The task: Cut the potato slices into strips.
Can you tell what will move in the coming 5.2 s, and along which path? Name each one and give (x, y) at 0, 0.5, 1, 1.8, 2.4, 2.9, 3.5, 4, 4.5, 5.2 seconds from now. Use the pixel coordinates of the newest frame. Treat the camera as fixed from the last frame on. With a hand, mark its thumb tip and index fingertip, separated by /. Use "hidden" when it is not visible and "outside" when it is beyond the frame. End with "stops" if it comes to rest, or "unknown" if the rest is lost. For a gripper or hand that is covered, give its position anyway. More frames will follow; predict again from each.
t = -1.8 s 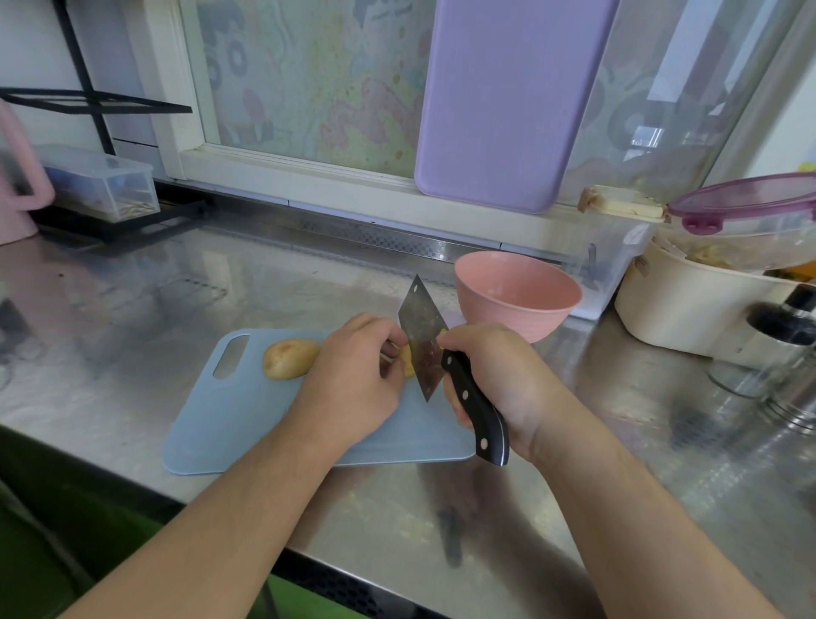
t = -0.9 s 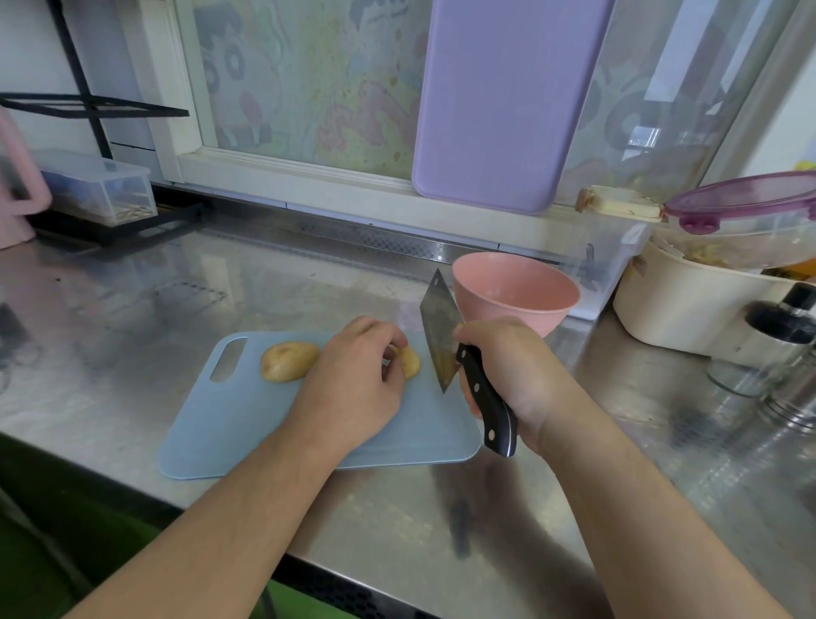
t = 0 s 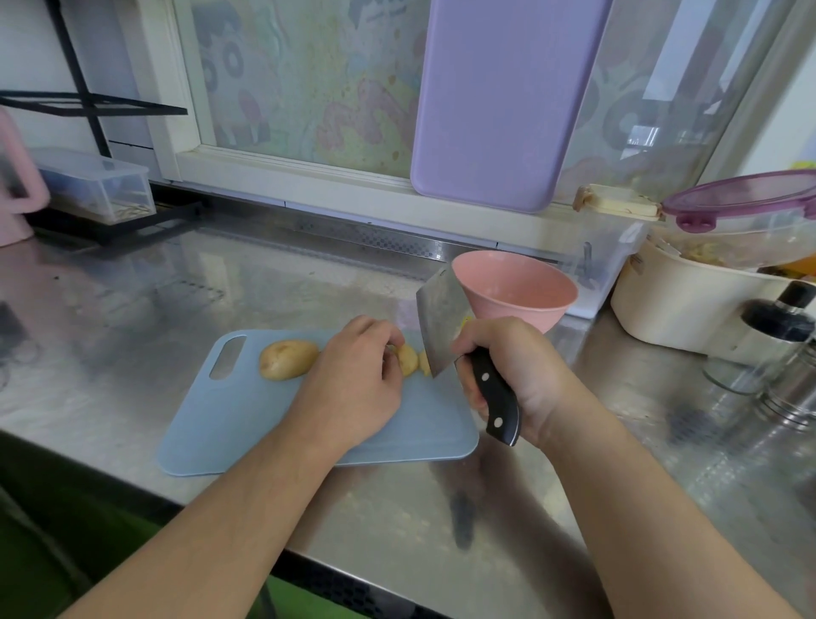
cleaver with black handle: (462, 342) (450, 359) (455, 360) (453, 356) (452, 356) (451, 357) (451, 358) (451, 355) (441, 363) (428, 374)
left hand: (388, 353)/(402, 346) (409, 366)/(408, 346) (417, 364)/(411, 345) (406, 350)/(407, 340) (404, 351)/(396, 356) (393, 345)/(390, 352) (392, 382)/(376, 400) (402, 378)/(378, 396) (374, 376)/(381, 362) (381, 385)/(387, 382)
right hand: (455, 353)/(471, 374) (450, 378)/(462, 375) (454, 375)/(463, 374) (447, 372)/(459, 387) (444, 373)/(456, 381) (444, 376)/(454, 382) (445, 375)/(458, 380) (444, 370)/(454, 376) (433, 375)/(447, 385) (422, 378)/(442, 397)

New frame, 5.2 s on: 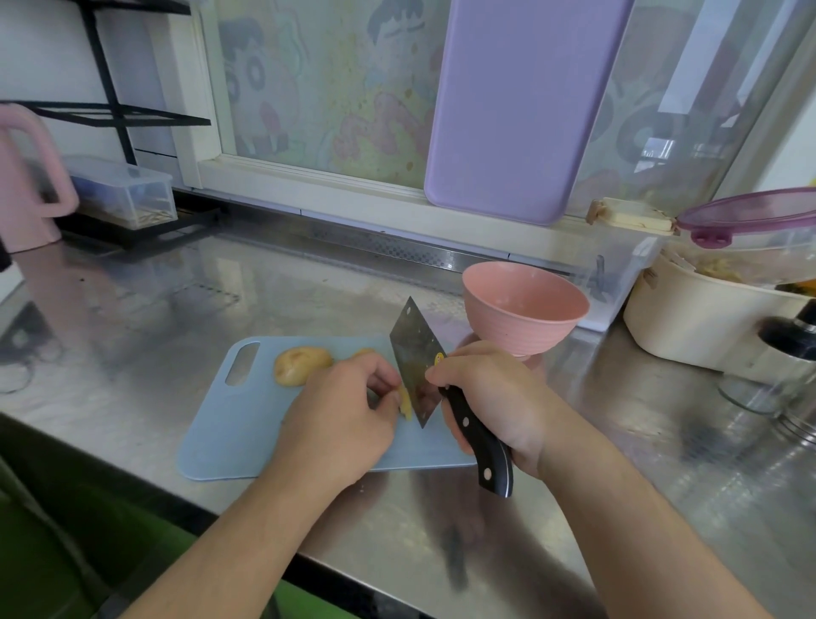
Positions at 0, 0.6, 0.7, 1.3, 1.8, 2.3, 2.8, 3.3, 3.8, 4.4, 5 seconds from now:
cleaver with black handle: (439, 383) (435, 385) (435, 385) (436, 397) (432, 410) (433, 382) (454, 361) (462, 353) (466, 332) (475, 320) (462, 349)
potato slice: (405, 402) (407, 405) (407, 405) (407, 404) (404, 403) (404, 400) (399, 392) (396, 379) (398, 362) (399, 341) hidden
left hand: (392, 392)/(398, 389) (397, 387)/(398, 386) (397, 388)/(398, 386) (396, 386)/(398, 386) (395, 387)/(397, 391) (397, 391)/(395, 387) (406, 386)/(399, 379) (411, 368)/(410, 365) (462, 351)/(460, 356) (394, 355)/(394, 364) (389, 365)/(403, 362)
right hand: (433, 386)/(453, 406) (429, 387)/(452, 411) (430, 390)/(450, 411) (430, 396)/(435, 413) (422, 402)/(433, 420) (429, 392)/(447, 413) (455, 367)/(461, 380) (455, 348)/(473, 371) (463, 320)/(469, 358) (473, 312)/(484, 350) (460, 354)/(464, 367)

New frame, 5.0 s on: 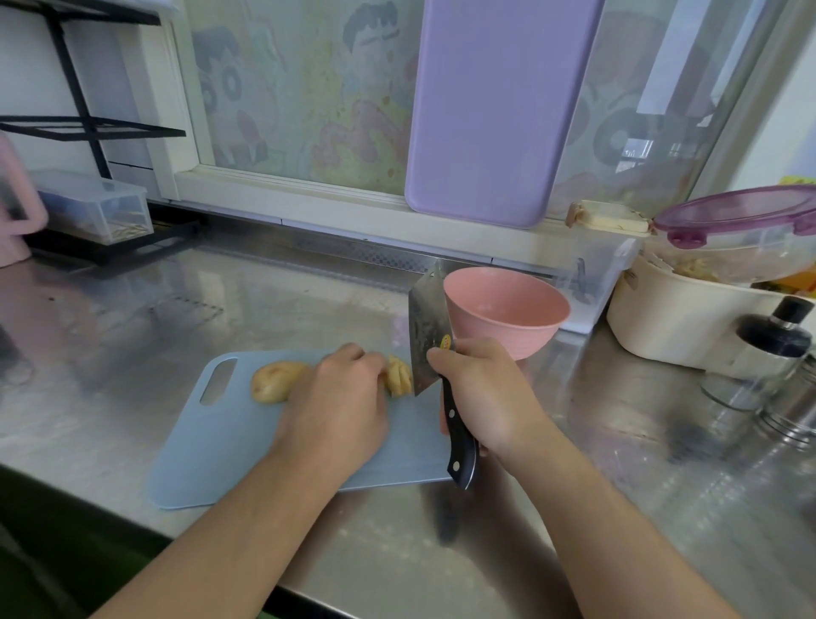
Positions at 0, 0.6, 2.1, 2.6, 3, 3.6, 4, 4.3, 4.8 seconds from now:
cleaver with black handle: (441, 360) (439, 364) (429, 375) (429, 377) (425, 377) (413, 395) (409, 401) (403, 405) (391, 410)
potato slice: hidden hidden (382, 416) (368, 430) (370, 417) (375, 411) (377, 414) stops
left hand: (369, 377)/(383, 374) (403, 381)/(399, 363) (382, 427)/(379, 413) (362, 441)/(373, 428) (360, 422)/(364, 399) (364, 401)/(365, 394) (367, 403)/(370, 400) (366, 402)/(368, 401) (360, 407)/(365, 415)
right hand: (440, 365)/(443, 379) (437, 369)/(446, 386) (431, 381)/(448, 401) (431, 382)/(450, 401) (427, 382)/(440, 410) (415, 403)/(435, 420) (406, 409)/(439, 425) (400, 413)/(420, 423) (394, 410)/(391, 430)

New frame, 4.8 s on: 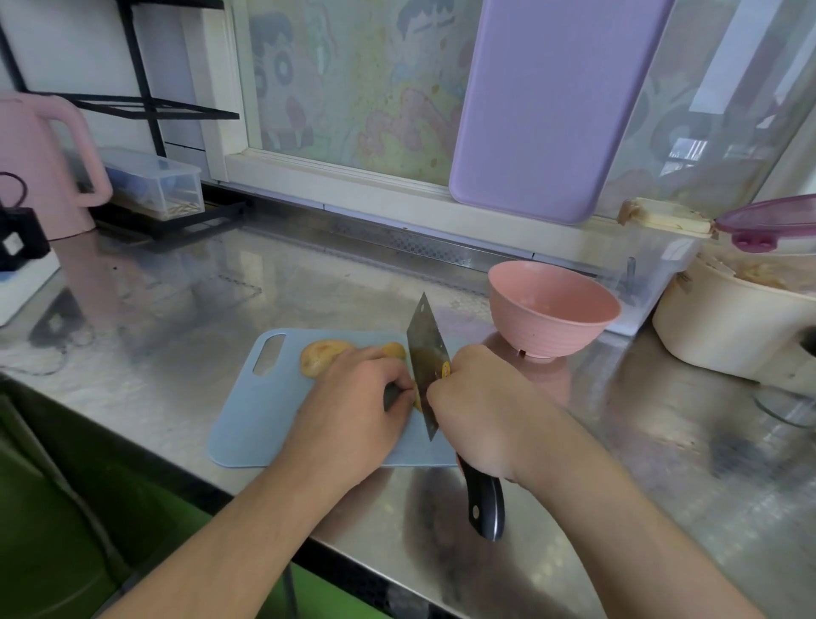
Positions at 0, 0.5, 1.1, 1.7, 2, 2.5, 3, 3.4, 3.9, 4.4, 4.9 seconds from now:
cleaver with black handle: (440, 393) (465, 376) (491, 360) (489, 369) (487, 367) (487, 367) (487, 365) (487, 366) (494, 367) (495, 369) (488, 372)
bunch of potato strips: hidden hidden (439, 363) (447, 364) (445, 362) (443, 368) (441, 369) (439, 369) (444, 368) (449, 371) (440, 382)
left hand: (405, 390)/(410, 397) (417, 390)/(413, 390) (417, 369)/(422, 357) (444, 368)/(443, 348) (441, 369)/(444, 313) (449, 376)/(448, 325) (448, 376)/(447, 320) (434, 359)/(439, 325) (465, 370)/(437, 332) (450, 376)/(454, 345) (466, 406)/(451, 348)
right hand: (442, 394)/(440, 413) (460, 380)/(458, 404) (495, 370)/(494, 391) (488, 375)/(502, 389) (489, 379)/(499, 391) (486, 377)/(497, 383) (486, 373)/(493, 387) (488, 366)/(499, 383) (499, 375)/(510, 383) (503, 379)/(519, 389) (493, 383)/(511, 388)

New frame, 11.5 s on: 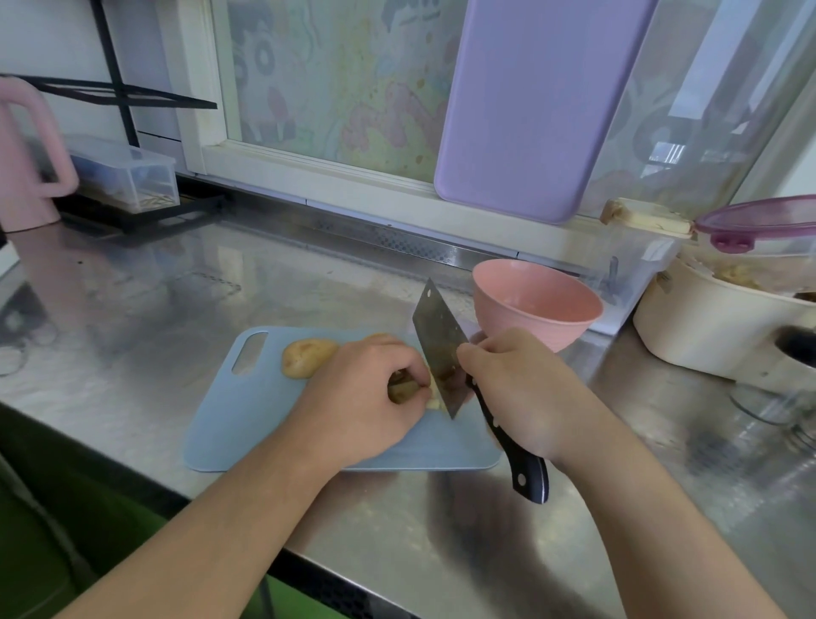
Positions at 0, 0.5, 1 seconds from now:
right hand: (465, 349)/(482, 393) (475, 361)/(493, 393) (453, 350)/(451, 385)

